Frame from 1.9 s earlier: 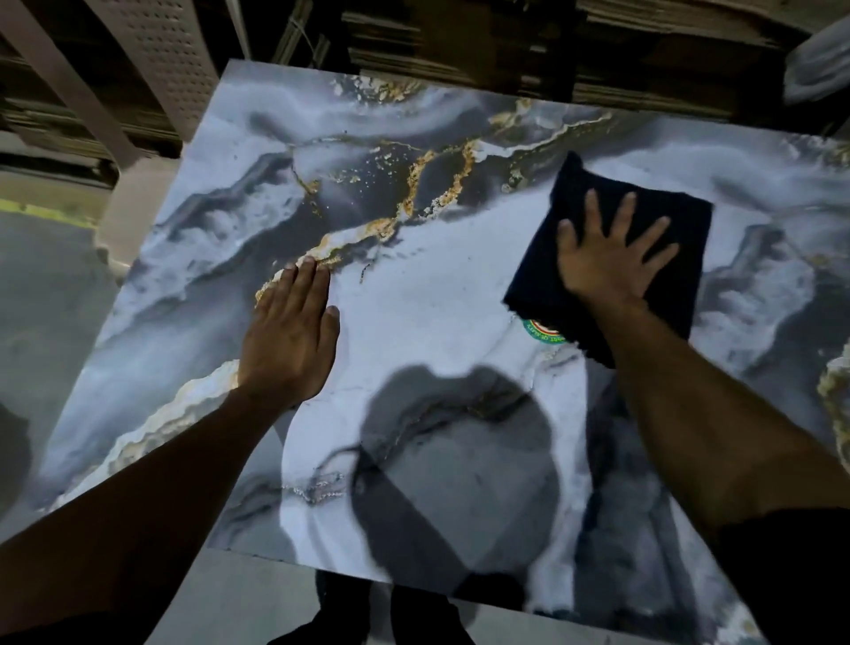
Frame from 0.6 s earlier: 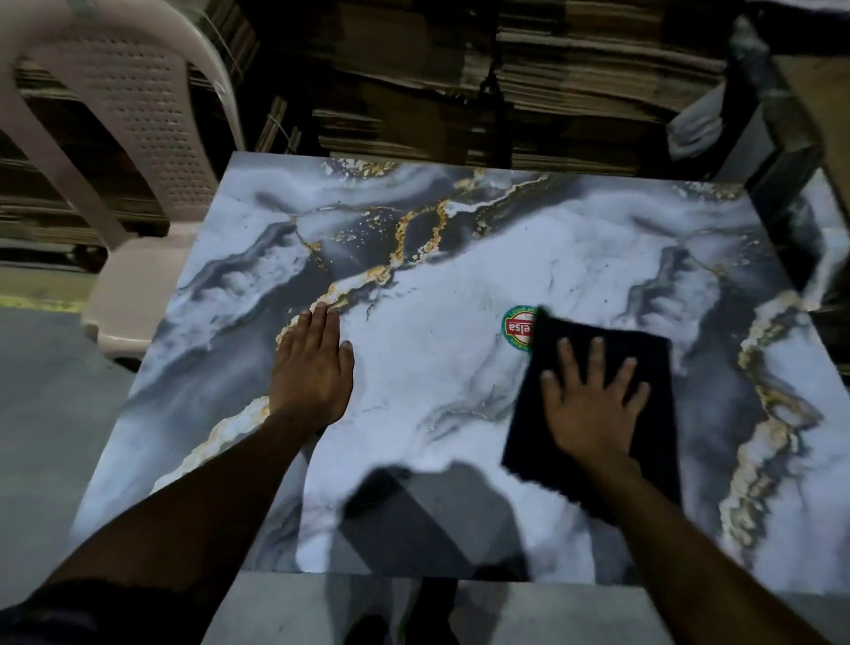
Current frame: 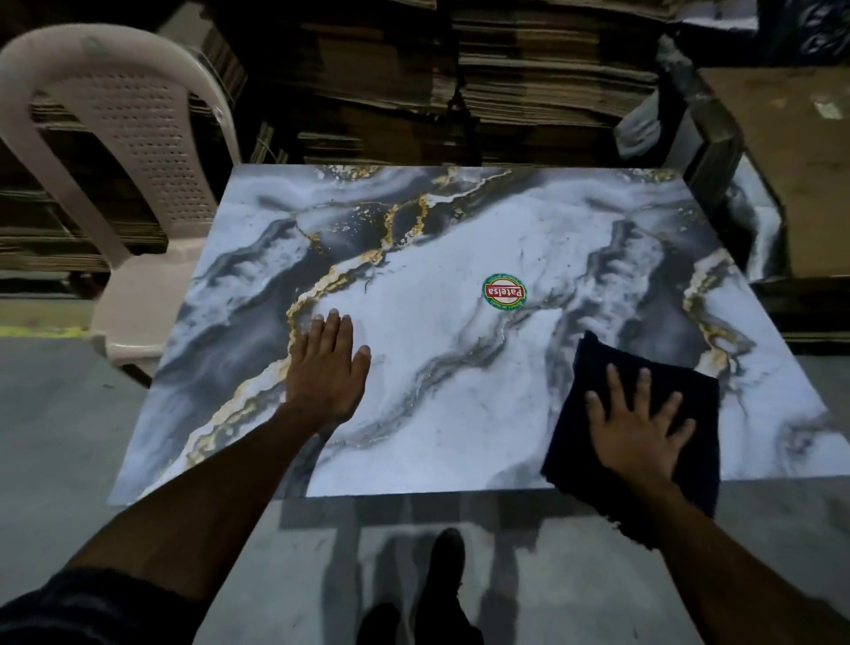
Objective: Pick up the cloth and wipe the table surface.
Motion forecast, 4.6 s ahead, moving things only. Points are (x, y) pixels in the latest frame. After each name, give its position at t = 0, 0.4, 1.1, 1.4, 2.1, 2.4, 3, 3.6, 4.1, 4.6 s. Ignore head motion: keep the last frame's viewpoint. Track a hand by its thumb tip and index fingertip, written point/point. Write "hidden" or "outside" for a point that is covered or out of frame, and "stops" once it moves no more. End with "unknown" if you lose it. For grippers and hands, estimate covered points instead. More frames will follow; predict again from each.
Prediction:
dark navy cloth: (635, 436) (491, 463) (498, 384) (527, 302) (465, 238) (430, 234) (408, 200) (442, 234) (532, 241) (594, 289)
left hand: (360, 347)/(341, 319) (358, 367)/(338, 334) (350, 304)/(338, 294) (353, 267)/(332, 256) (344, 263)/(324, 251) (342, 256)/(325, 247) (344, 263)/(323, 248) stops
right hand: (593, 393)/(616, 369) (440, 468)/(447, 425) (445, 383)/(443, 350) (478, 290)/(481, 267) (425, 247)/(412, 228) (396, 250)/(375, 233) (367, 193)/(364, 174) (401, 226)/(401, 202) (495, 224)/(507, 205) (553, 269)/(568, 248)

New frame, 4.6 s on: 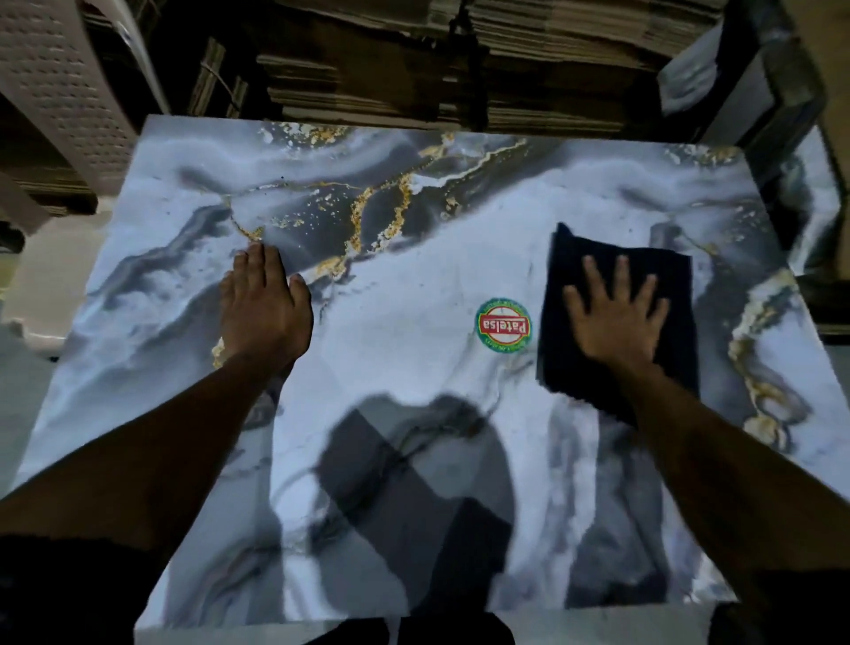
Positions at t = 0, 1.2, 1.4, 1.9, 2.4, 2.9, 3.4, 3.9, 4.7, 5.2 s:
dark navy cloth: (618, 323) (521, 552) (695, 545) (613, 541) (556, 535) (724, 347) (590, 324) (580, 359) (554, 177) (458, 201)
left hand: (294, 279)/(265, 251) (389, 382)/(382, 334) (391, 381)/(382, 332) (393, 380)/(380, 340) (485, 332)/(464, 300) (489, 309)/(457, 271) (449, 296)/(411, 273) (457, 291)/(413, 264) stops
right hand: (568, 293)/(590, 262) (461, 534)/(477, 479) (646, 491)/(677, 455) (556, 505)/(579, 456) (494, 528)/(498, 472) (671, 313)/(683, 282) (541, 340)/(517, 302) (533, 381)/(503, 343) (510, 158)/(521, 130) (412, 199)/(407, 166)

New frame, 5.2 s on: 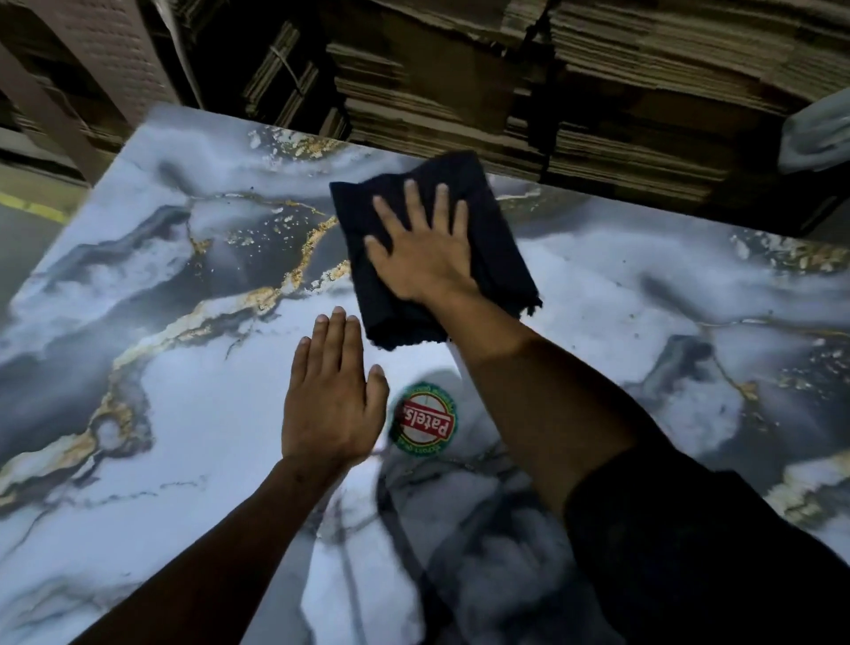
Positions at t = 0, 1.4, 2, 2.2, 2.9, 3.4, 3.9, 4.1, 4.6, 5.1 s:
dark navy cloth: (432, 250) (592, 316) (653, 302) (801, 302) (790, 599) (608, 403) (782, 495) (525, 570) (799, 621) outside
left hand: (376, 368)/(348, 321) (523, 329)/(496, 274) (507, 332)/(493, 285) (508, 332)/(494, 283) (497, 342)/(474, 312) (451, 351)/(442, 309) (454, 351)/(442, 310) (455, 352)/(444, 310) (453, 351)/(440, 309) (429, 428)/(420, 389)
right hand: (370, 241)/(382, 200) (532, 301)/(541, 252) (594, 280)/(607, 235) (758, 251)/(796, 227) (757, 521)/(829, 508) (554, 364)/(589, 320) (740, 431)/(793, 408) (466, 520)/(498, 469) (756, 552)/(805, 517) (622, 620)/(664, 565)

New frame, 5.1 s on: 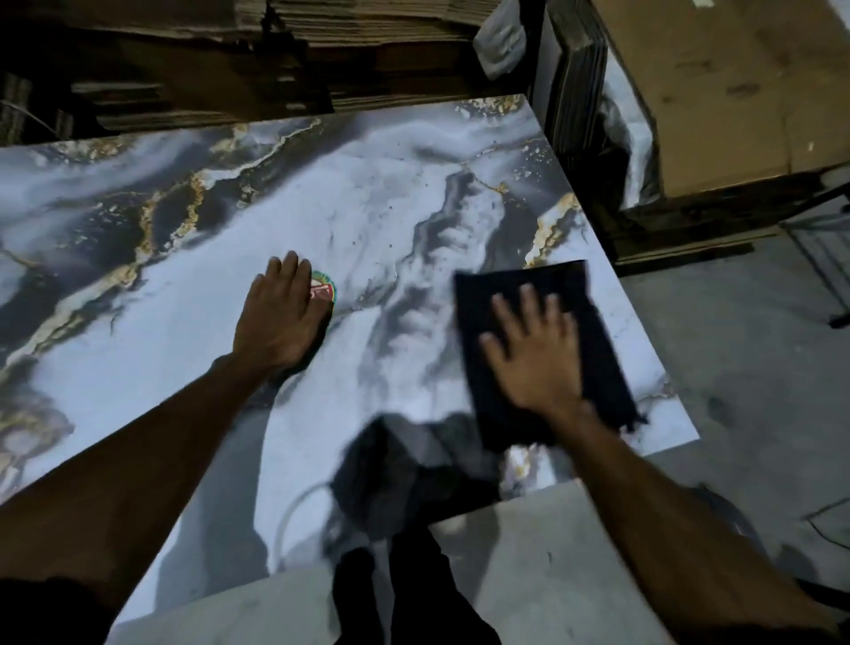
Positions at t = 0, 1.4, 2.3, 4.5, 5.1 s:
dark navy cloth: (541, 355) (572, 396) (580, 283) outside outside
left hand: (316, 305)/(299, 290) (320, 370)/(292, 339) (417, 335)/(388, 296) outside outside
right hand: (487, 341)/(501, 305) (520, 374)/(538, 334) (563, 253)/(587, 231) outside outside

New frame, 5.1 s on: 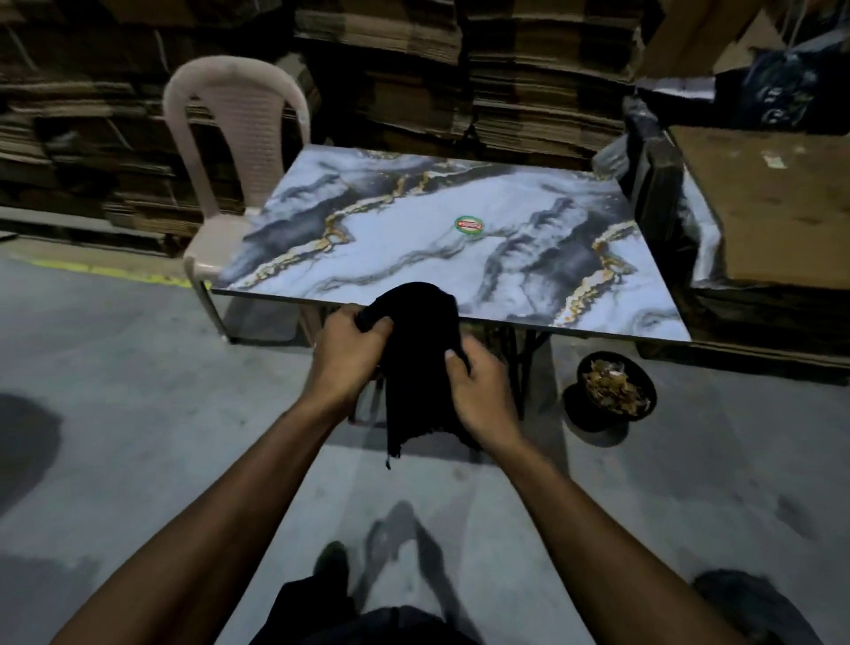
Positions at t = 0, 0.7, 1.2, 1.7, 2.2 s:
dark navy cloth: (420, 366) (173, 287) (161, 196) (177, 165) (213, 197)
left hand: (393, 309)/(390, 323) (129, 212)/(157, 225) (145, 184)/(140, 141) (165, 155)/(159, 149) (201, 187)/(207, 185)
right hand: (448, 351)/(436, 335) (207, 254)/(190, 244) (173, 171)/(196, 168) (192, 163)/(191, 154) (221, 193)/(238, 190)

